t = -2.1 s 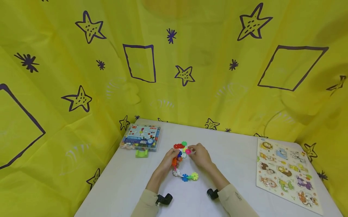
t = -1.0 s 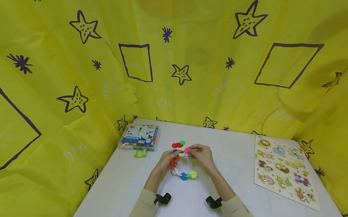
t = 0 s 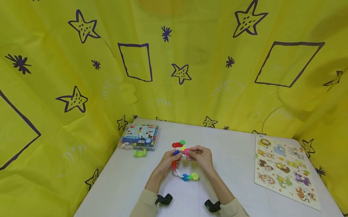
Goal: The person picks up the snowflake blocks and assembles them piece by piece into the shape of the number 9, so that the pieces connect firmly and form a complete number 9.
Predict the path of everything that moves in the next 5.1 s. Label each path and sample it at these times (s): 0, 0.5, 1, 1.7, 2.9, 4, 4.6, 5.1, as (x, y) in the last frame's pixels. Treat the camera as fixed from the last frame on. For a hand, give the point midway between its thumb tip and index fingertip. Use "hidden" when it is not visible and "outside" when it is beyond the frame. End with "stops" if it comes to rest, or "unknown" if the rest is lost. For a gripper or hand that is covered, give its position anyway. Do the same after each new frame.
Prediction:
pink snowflake block: (186, 153) (184, 150) (179, 148) (178, 149) (179, 150) (177, 151) (174, 150) (173, 151)
left hand: (185, 155) (182, 152) (179, 150) (179, 150) (178, 152) (178, 152) stops

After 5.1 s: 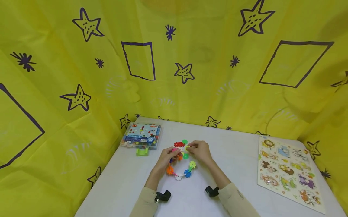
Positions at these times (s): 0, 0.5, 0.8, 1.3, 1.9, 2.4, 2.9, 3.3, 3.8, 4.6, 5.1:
multicolored snowflake block chain: (172, 172) (172, 171) (172, 171) (173, 172) (171, 172) (174, 174) (175, 176) (175, 177) (177, 179) (173, 178) (173, 179)
pink snowflake block: (176, 150) (175, 149) (175, 149) (176, 150) (174, 150) (173, 153) (173, 157) (174, 158) (175, 159) (170, 159) (171, 161)
yellow snowflake block: (187, 148) (185, 150) (185, 150) (185, 152) (183, 150) (180, 150) (180, 151) (181, 152) (182, 152) (177, 151) (174, 150)
green snowflake block: (185, 156) (185, 156) (185, 156) (185, 156) (185, 156) (187, 154) (185, 151) (186, 151) (186, 152) (181, 151) (178, 150)
right hand: (190, 149) (190, 149) (189, 150) (189, 151) (189, 155) (190, 155) (188, 152) stops

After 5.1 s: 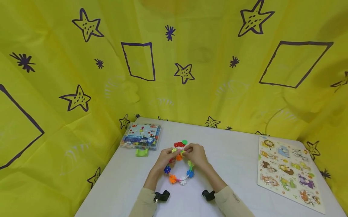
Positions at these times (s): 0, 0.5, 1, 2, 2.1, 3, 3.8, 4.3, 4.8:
multicolored snowflake block chain: (173, 179) (175, 179) (176, 180) (176, 179) (175, 179) (178, 178) (183, 180) stops
pink snowflake block: (171, 161) (171, 161) (171, 161) (170, 161) (169, 161) (169, 162) (169, 166) (170, 168) (170, 170)
yellow snowflake block: (174, 150) (175, 150) (175, 150) (171, 150) (171, 150) (169, 150) (171, 158) stops
orange snowflake block: (179, 157) (179, 157) (179, 157) (179, 157) (179, 157) (181, 157) (183, 151) stops

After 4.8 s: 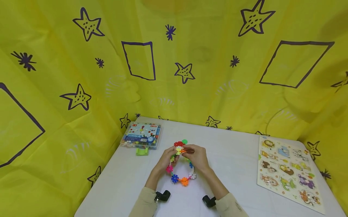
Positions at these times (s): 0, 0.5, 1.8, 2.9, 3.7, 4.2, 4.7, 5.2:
yellow snowflake block: (172, 159) (169, 159) (169, 161) hidden (166, 165) stops
yellow snowflake block: (179, 150) (174, 151) (173, 150) (174, 153) (168, 156) stops

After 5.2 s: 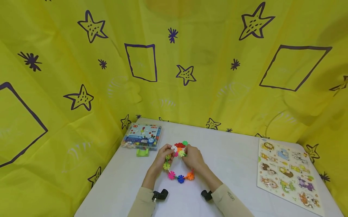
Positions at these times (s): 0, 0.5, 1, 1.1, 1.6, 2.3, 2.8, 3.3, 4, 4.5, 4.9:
multicolored snowflake block chain: (181, 179) (182, 176) (186, 175) (186, 177) (185, 182) (186, 185) (186, 185) (186, 186) (187, 179) stops
pink snowflake block: (172, 175) (173, 174) (176, 175) (176, 176) (176, 179) (176, 180) (176, 181) (177, 181) (178, 177) stops
yellow snowflake block: (169, 171) (170, 170) (172, 172) (172, 173) (172, 175) (173, 176) (173, 177) (173, 177) (174, 173) stops
green snowflake block: (166, 162) (166, 161) (169, 163) (169, 163) hidden hidden hidden (172, 166) (171, 164) hidden hidden
yellow snowflake block: (168, 157) (167, 156) (170, 158) (171, 159) (172, 160) (173, 161) (174, 162) (173, 162) (172, 159) stops
white snowflake block: (174, 148) (174, 148) (176, 149) (177, 150) (179, 152) (180, 153) (181, 154) (181, 154) (177, 150) stops
left hand: (176, 151) (175, 150) (177, 151) (178, 151) (179, 152) (180, 153) (182, 155) (181, 155) (179, 151) stops
right hand: (187, 156) (188, 151) (189, 146) (187, 149) (187, 152) (188, 153) (187, 155) (189, 158) (193, 154) (192, 151) (191, 151)

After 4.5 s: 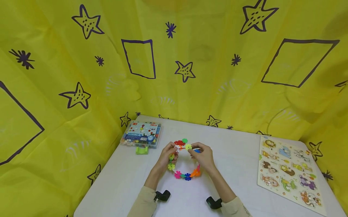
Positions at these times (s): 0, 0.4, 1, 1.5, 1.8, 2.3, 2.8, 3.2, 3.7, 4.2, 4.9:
multicolored snowflake block chain: (188, 177) (187, 177) (187, 179) (186, 180) (187, 179) (184, 180) (178, 180) stops
pink snowflake block: (178, 174) (178, 175) (177, 176) (177, 177) (177, 176) (175, 176) (170, 173) stops
yellow snowflake block: (174, 171) (174, 172) (174, 173) (173, 173) (173, 172) (172, 171) (169, 168) stops
yellow snowflake block: (172, 157) (172, 157) (172, 158) (171, 159) (172, 158) (172, 158) (171, 154) (169, 150) (171, 151) stops
green snowflake block: (185, 140) (185, 140) (185, 140) (185, 140) (185, 140) (185, 140) (185, 140) (185, 141) (186, 141) (182, 140) (178, 144)
right hand: (191, 149) (191, 149) (191, 148) (190, 148) (191, 149) (196, 146) (191, 142) (188, 142) (190, 140) (185, 139) (180, 144)

